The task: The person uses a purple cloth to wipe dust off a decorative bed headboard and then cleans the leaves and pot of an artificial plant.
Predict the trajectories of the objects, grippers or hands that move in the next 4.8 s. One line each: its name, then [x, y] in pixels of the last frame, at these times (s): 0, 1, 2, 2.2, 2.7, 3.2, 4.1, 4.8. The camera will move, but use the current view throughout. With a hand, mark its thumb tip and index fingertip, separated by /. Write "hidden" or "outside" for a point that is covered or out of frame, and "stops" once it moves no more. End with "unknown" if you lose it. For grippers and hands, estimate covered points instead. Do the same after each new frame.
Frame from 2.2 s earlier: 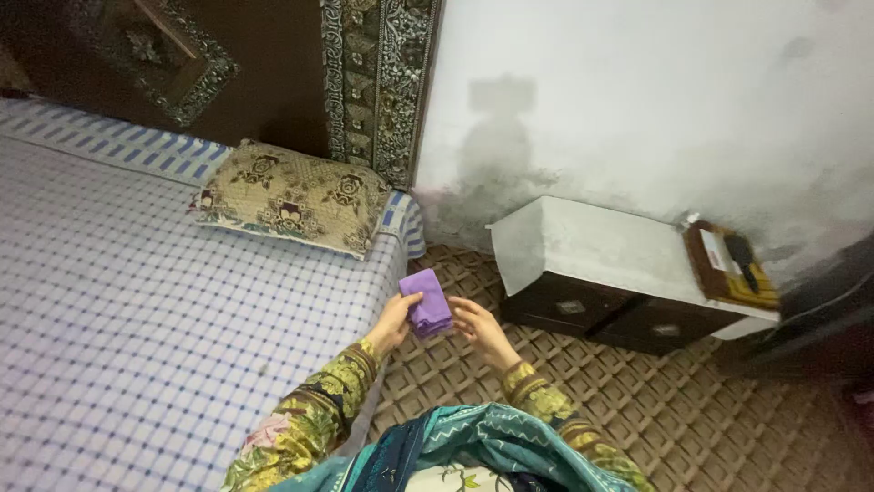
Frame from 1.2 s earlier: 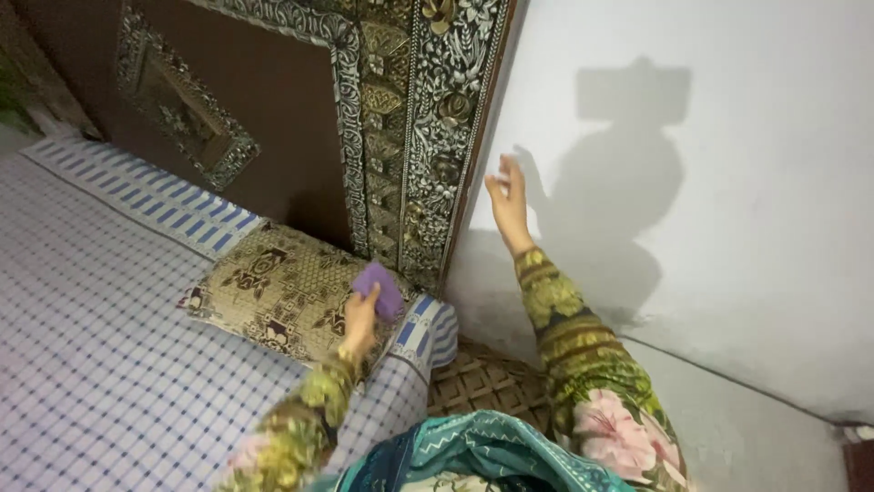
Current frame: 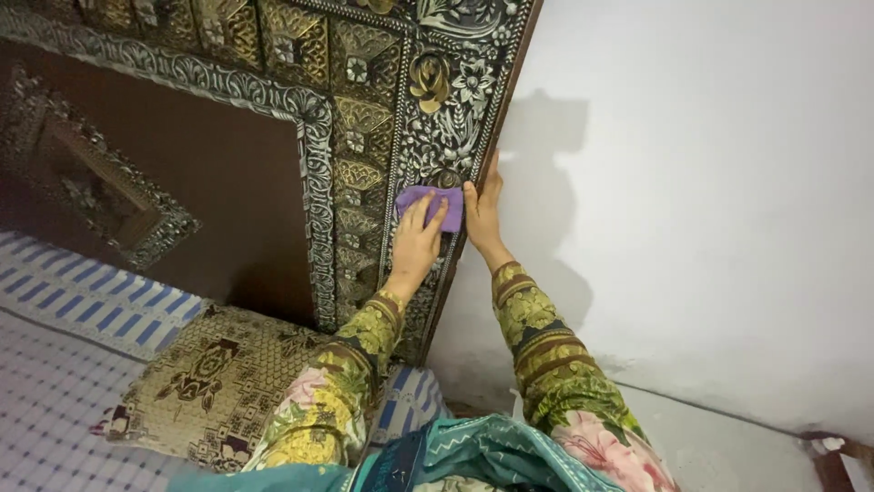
purple cloth: [432, 208] [446, 209] [361, 167] [381, 130] [332, 159] [357, 274] [438, 99] [447, 124]
left hand: [436, 228]/[445, 199] [431, 219]/[438, 196] [350, 174]/[357, 164] [379, 149]/[377, 125] [331, 182]/[328, 155] [364, 291]/[355, 265] [428, 132]/[432, 96] [447, 147]/[466, 111]
right hand: [467, 181]/[496, 150] [480, 173]/[512, 143] [489, 177]/[520, 147] [490, 177]/[520, 148] [501, 183]/[530, 156] [499, 188]/[525, 164] [497, 196]/[525, 172] [522, 169]/[557, 147]

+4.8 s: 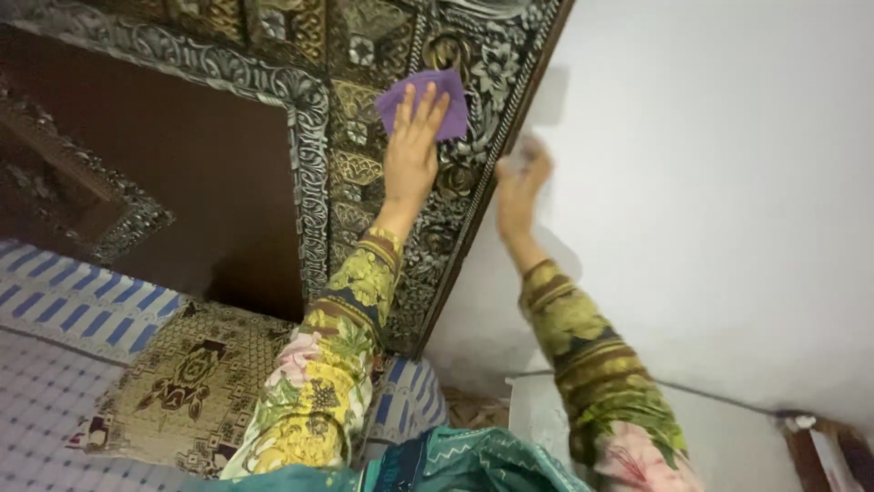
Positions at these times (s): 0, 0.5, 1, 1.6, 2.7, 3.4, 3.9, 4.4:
purple cloth: [425, 105] [421, 103] [409, 114] [414, 241] [422, 254] [516, 414] [507, 362] [514, 391]
artificial plant in white pot: hidden hidden hidden [559, 362] [556, 368] [563, 366] [559, 332] [534, 335]
left hand: [426, 129]/[445, 90] [418, 133]/[441, 92] [411, 145]/[427, 102] [413, 265]/[423, 234] [419, 275]/[433, 252] [506, 390]/[518, 381] [505, 352]/[512, 343] [506, 364]/[511, 362]

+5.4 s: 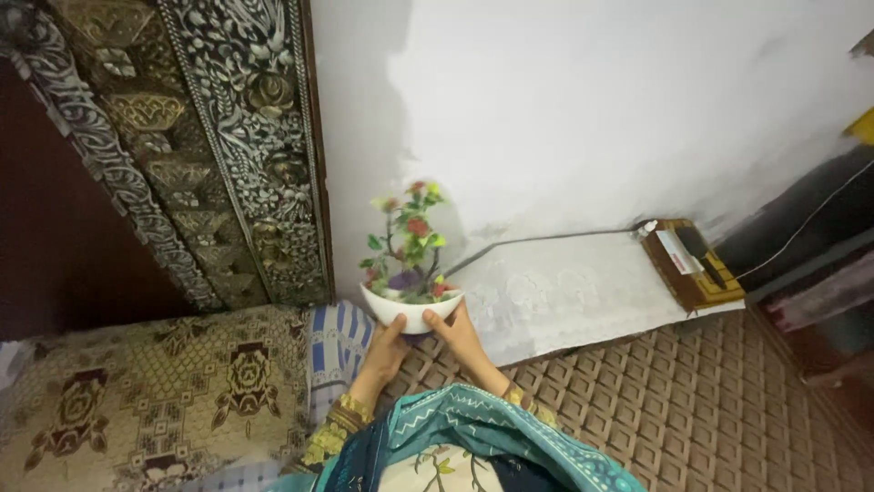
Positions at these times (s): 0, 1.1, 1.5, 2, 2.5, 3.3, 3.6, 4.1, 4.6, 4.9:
purple cloth: [406, 282] [447, 301] [504, 224] [487, 261] [427, 273] [410, 252] [419, 259] [464, 252] [426, 261] [424, 260]
artificial plant in white pot: [410, 271] [396, 261] [381, 253] [399, 240] [373, 228] [385, 233] [390, 235] [400, 228] [415, 233] [411, 232]
left hand: [400, 315]/[407, 300] [381, 304]/[388, 287] [371, 299]/[371, 280] [398, 284]/[390, 267] [374, 279]/[371, 263] [407, 286]/[386, 262] [406, 288]/[385, 263] [416, 283]/[392, 254] [427, 288]/[389, 252] [423, 287]/[380, 251]
right hand: [429, 313]/[439, 287] [455, 295]/[443, 291] [510, 232]/[504, 222] [489, 272]/[485, 260] [446, 294]/[430, 275] [426, 268]/[414, 247] [437, 271]/[419, 260] [472, 252]/[467, 243] [444, 271]/[426, 248] [447, 264]/[426, 244]

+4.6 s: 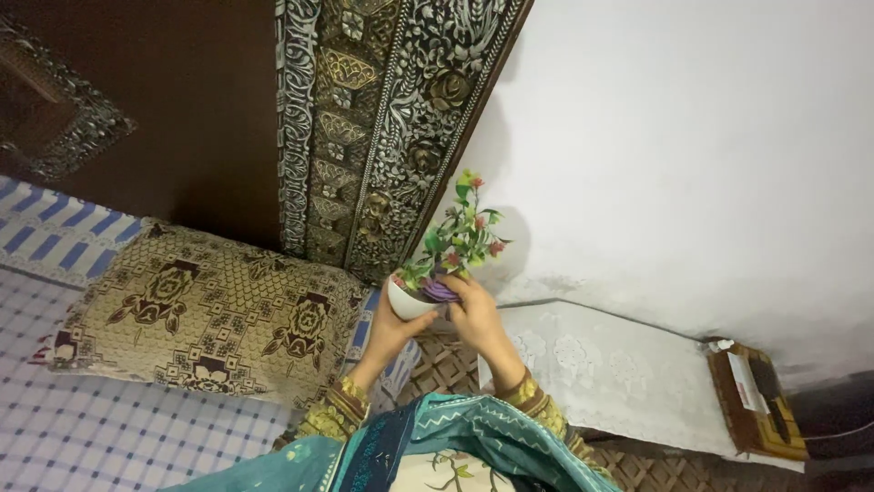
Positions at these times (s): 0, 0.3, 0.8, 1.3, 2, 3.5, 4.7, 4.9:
purple cloth: [440, 288] [438, 288] [439, 286] [468, 291] [465, 299] [453, 299] [453, 297] [442, 283]
artificial plant in white pot: [436, 260] [432, 258] [424, 257] [411, 255] [425, 257] [434, 269] [374, 254] [388, 254]
left hand: [434, 314]/[407, 272] [431, 313]/[399, 270] [422, 312]/[404, 277] [411, 301]/[382, 267] [377, 274]/[399, 266] [393, 273]/[398, 269] [366, 268]/[412, 268] [380, 273]/[417, 278]
right hand: [455, 302]/[442, 276] [459, 297]/[444, 273] [462, 298]/[446, 274] [471, 292]/[465, 271] [462, 289]/[466, 277] [456, 303]/[451, 287] [456, 287]/[450, 272] [446, 286]/[438, 262]

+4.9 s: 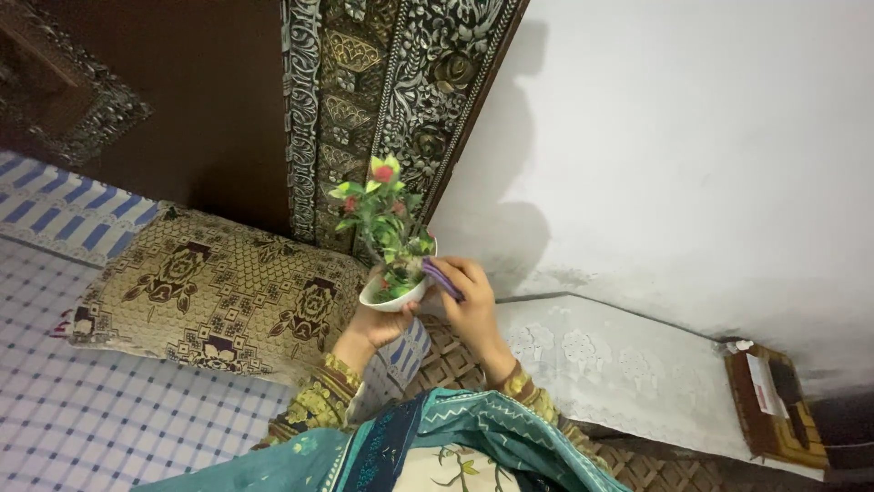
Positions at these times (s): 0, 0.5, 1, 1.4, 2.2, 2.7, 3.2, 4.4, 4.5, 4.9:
purple cloth: [441, 279] [431, 259] [458, 276] [405, 283] [470, 280] [457, 265] [475, 271] [455, 267] [458, 264] [462, 269]
artificial plant in white pot: [391, 246] [398, 259] [396, 249] [399, 247] [420, 244] [427, 249] [419, 240] [427, 246] stops
left hand: [382, 264]/[419, 271] [384, 265]/[418, 281] [367, 256]/[394, 265] [370, 258]/[405, 261] [378, 254]/[393, 258] [391, 256]/[389, 255] [384, 251]/[413, 257] [392, 251]/[389, 254] stops
right hand: [445, 282]/[438, 258] [435, 262]/[425, 239] [460, 265]/[459, 251] [415, 285]/[401, 266] [468, 276]/[470, 260] [461, 260]/[459, 244] [479, 254]/[482, 237] [448, 246]/[446, 220] [449, 248]/[451, 223] [453, 255]/[457, 235]

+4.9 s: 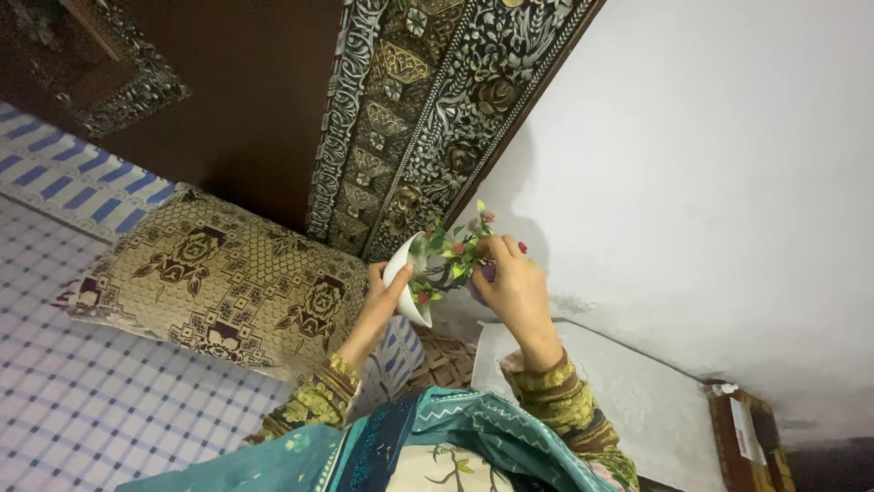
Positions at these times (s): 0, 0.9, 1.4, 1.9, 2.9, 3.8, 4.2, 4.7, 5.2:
purple cloth: [482, 282] [492, 285] [498, 287] [511, 316] [514, 304] [513, 262] [494, 290] [451, 279] [430, 267]
artificial plant in white pot: [436, 265] [425, 263] [429, 260] [422, 255] [419, 257] [410, 255] [409, 246] [419, 242] [433, 250]
left hand: [406, 267]/[393, 266] [400, 266]/[378, 258] [395, 263]/[387, 267] [385, 259]/[374, 258] [390, 266]/[363, 250] [381, 266]/[359, 260] [394, 269]/[365, 254] [418, 277]/[370, 250] [436, 293]/[383, 248]
right hand: [473, 268]/[479, 248] [471, 265]/[466, 252] [489, 262]/[486, 237] [544, 301]/[507, 268] [530, 268]/[519, 279] [512, 261]/[524, 249] [493, 287]/[502, 273] [457, 293]/[453, 272] [440, 291]/[432, 268]

